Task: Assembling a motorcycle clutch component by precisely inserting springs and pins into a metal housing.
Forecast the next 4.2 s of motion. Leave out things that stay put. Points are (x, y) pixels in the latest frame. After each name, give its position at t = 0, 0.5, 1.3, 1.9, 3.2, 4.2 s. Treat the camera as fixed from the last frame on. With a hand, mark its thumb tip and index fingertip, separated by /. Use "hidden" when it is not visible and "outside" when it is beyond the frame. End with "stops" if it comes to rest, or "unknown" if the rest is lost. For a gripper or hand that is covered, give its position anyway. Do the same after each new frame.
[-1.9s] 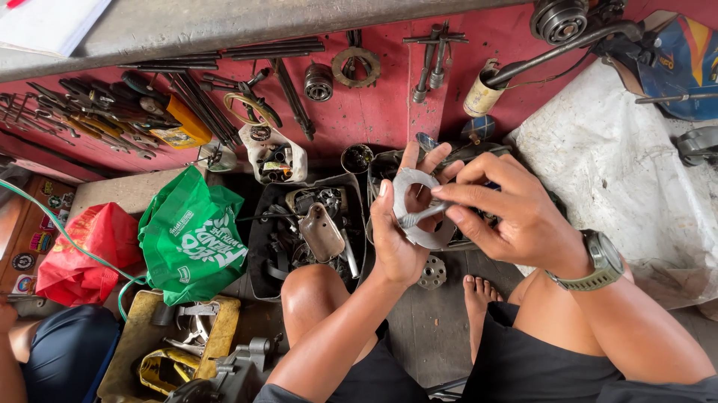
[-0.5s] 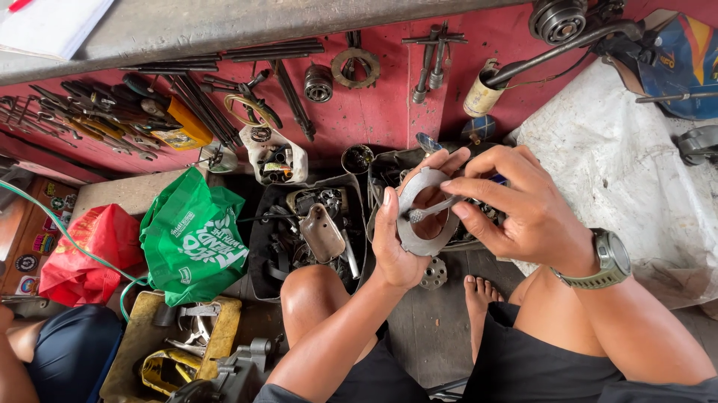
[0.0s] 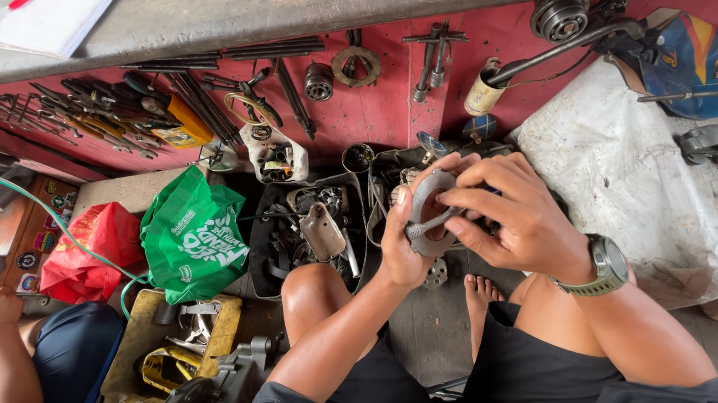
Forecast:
dark threaded steel bolt: (434, 222) (435, 221) (442, 213) (441, 221) (443, 220) (448, 215)
right hand: (450, 224)/(444, 204) (449, 224)/(448, 204) (454, 217)/(452, 200) (452, 226)/(452, 206) (453, 224)/(453, 205) (451, 220)/(459, 194)

